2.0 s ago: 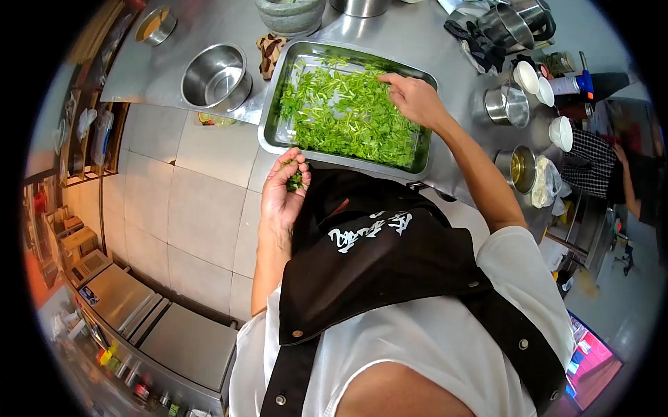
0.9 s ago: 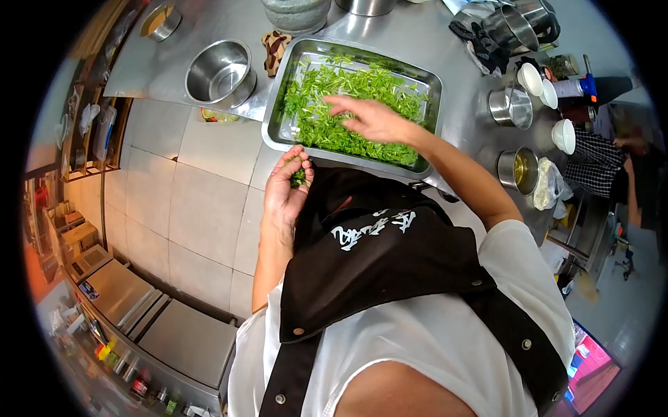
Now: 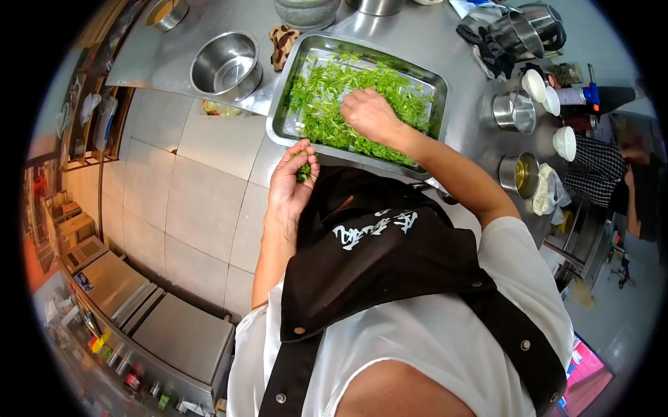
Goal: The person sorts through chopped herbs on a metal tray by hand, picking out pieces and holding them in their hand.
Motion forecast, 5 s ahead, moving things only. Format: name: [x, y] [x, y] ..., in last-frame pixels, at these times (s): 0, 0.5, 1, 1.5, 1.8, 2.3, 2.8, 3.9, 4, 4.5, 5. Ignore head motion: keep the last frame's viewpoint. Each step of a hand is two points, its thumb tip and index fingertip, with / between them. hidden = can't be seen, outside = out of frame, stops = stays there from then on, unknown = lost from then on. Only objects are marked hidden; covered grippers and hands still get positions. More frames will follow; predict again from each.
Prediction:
small bunch of green herb pieces: [304, 171] [315, 167] [327, 165] [304, 173] [304, 172] [302, 171] [303, 173] [307, 173] [306, 173] [316, 172] [345, 166]
left hand: [306, 153]/[306, 142] [319, 150]/[321, 137] [331, 145]/[332, 140] [308, 156]/[308, 145] [306, 155]/[306, 143] [304, 154]/[304, 143] [305, 158]/[304, 144] [310, 157]/[310, 145] [310, 156]/[310, 144] [321, 155]/[322, 142] [354, 152]/[356, 143]
right hand: [352, 115]/[351, 114] [360, 109]/[354, 109] [360, 136]/[347, 137] [389, 79]/[382, 64] [390, 95]/[378, 85] [397, 96]/[384, 85] [396, 93]/[382, 77] [382, 113]/[382, 111] [383, 114]/[382, 112] [381, 111]/[379, 110] [372, 137]/[373, 132]

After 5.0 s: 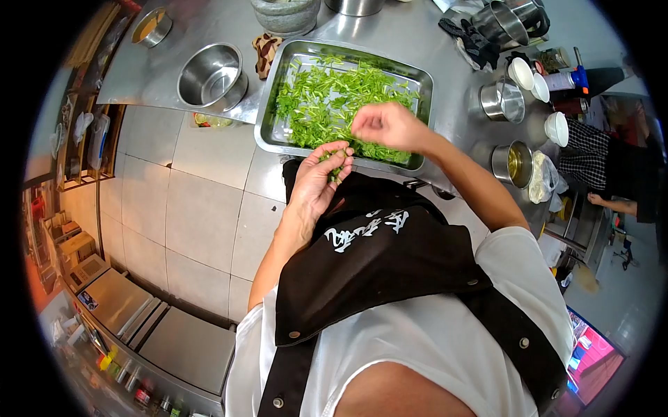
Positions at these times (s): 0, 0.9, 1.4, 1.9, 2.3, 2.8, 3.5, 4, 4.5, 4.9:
small bunch of green herb pieces: [334, 168] [326, 169] [325, 170] [329, 164] [329, 166] [314, 176] [310, 176] [311, 179] stops
left hand: [342, 153]/[343, 144] [333, 155]/[333, 143] [332, 155]/[332, 143] [336, 148]/[337, 133] [335, 150]/[335, 135] [318, 162]/[318, 147] [314, 163]/[315, 147] [315, 165]/[316, 151] [319, 168]/[320, 151] [320, 169]/[321, 152]
right hand: [359, 137]/[359, 132] [370, 94]/[365, 94] [358, 96]/[360, 94] [354, 122]/[353, 125] [353, 142]/[346, 144] [382, 82]/[371, 69] [388, 107]/[387, 105] [391, 104]/[388, 104] [392, 106]/[384, 106] [393, 114]/[381, 112]

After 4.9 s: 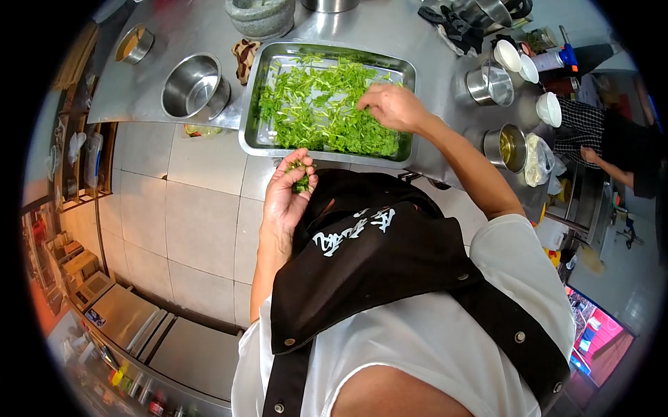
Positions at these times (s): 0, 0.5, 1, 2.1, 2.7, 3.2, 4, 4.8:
small bunch of green herb pieces: [300, 180] [303, 180] [306, 180] [325, 168] [311, 182] [313, 182] [321, 179] [315, 182]
right hand: [375, 107]/[363, 106] [367, 122]/[365, 123] [369, 120]/[369, 120] [349, 147]/[346, 149] [373, 130]/[369, 126] [381, 124]/[376, 123] [364, 137]/[349, 136] [377, 108]/[361, 103]

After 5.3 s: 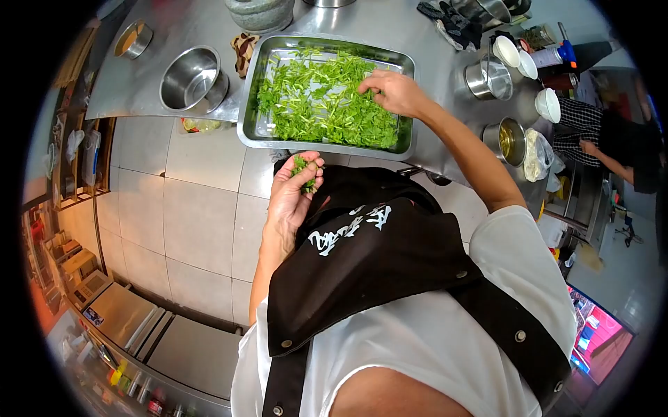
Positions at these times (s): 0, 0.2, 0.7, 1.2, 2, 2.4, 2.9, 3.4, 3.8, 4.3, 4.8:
small bunch of green herb pieces: [305, 176] [304, 173] [301, 170] [294, 170] [287, 170] [285, 170] [282, 174] [286, 173] [292, 167] [297, 160] [281, 168]
left hand: [315, 166]/[314, 155] [315, 163]/[314, 150] [311, 165]/[308, 148] [302, 162]/[300, 150] [295, 162]/[292, 148] [293, 163]/[290, 147] [290, 167]/[287, 151] [295, 167]/[292, 152] [301, 160]/[298, 144] [304, 148]/[304, 140] [288, 156]/[286, 148]
right hand: [376, 93]/[365, 90] [383, 86]/[372, 82] [378, 69]/[371, 55] [344, 68]/[337, 62] [307, 70]/[302, 59] [317, 69]/[310, 62] [335, 96]/[328, 93] [315, 122]/[312, 121] [324, 113]/[319, 115] [315, 124]/[309, 121] [303, 76]/[280, 58]

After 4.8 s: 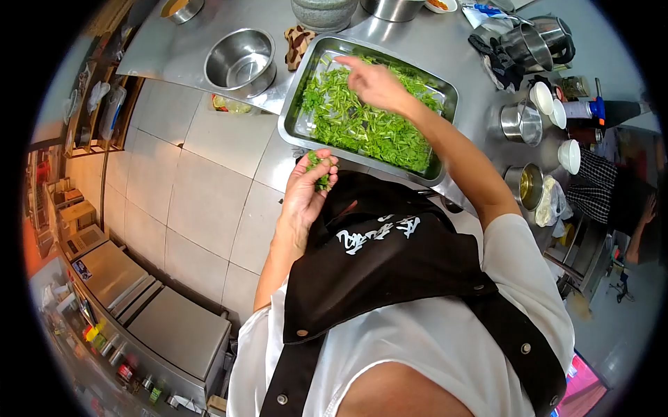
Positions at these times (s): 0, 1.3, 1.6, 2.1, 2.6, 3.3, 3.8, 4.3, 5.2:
small bunch of green herb pieces: [318, 172] [317, 170] [320, 171] [318, 169] [327, 165] [307, 176] [308, 175] [307, 176] [302, 175]
left hand: [327, 162]/[326, 153] [325, 160]/[325, 150] [329, 160]/[329, 151] [326, 160]/[328, 148] [332, 153]/[333, 143] [313, 163]/[314, 154] [314, 163]/[313, 154] [313, 162]/[313, 155] [306, 163]/[307, 156]
right hand: [355, 85]/[337, 62] [375, 104]/[356, 91] [336, 97]/[330, 93] [354, 89]/[351, 89] [349, 144]/[341, 145] [351, 83]/[340, 66] [328, 93]/[317, 69] [328, 84]/[319, 60] [351, 84]/[346, 62]

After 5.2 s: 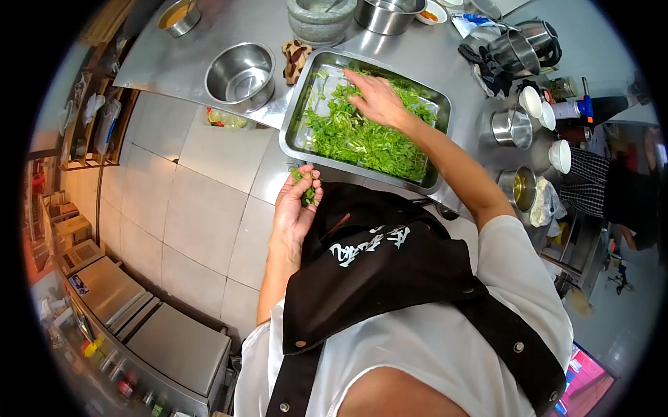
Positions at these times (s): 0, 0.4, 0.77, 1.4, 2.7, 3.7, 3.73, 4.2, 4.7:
small bunch of green herb pieces: [305, 188] [310, 184] [315, 181] [324, 176] [319, 188] [315, 191] [315, 191] [320, 191] [350, 177]
right hand: [349, 98]/[344, 76] [361, 75]/[355, 72] [350, 75]/[348, 75] [364, 92]/[363, 95] [369, 93]/[359, 75] [411, 91]/[404, 77] [408, 92]/[401, 77] [389, 109]/[381, 108] [389, 131]/[386, 128]

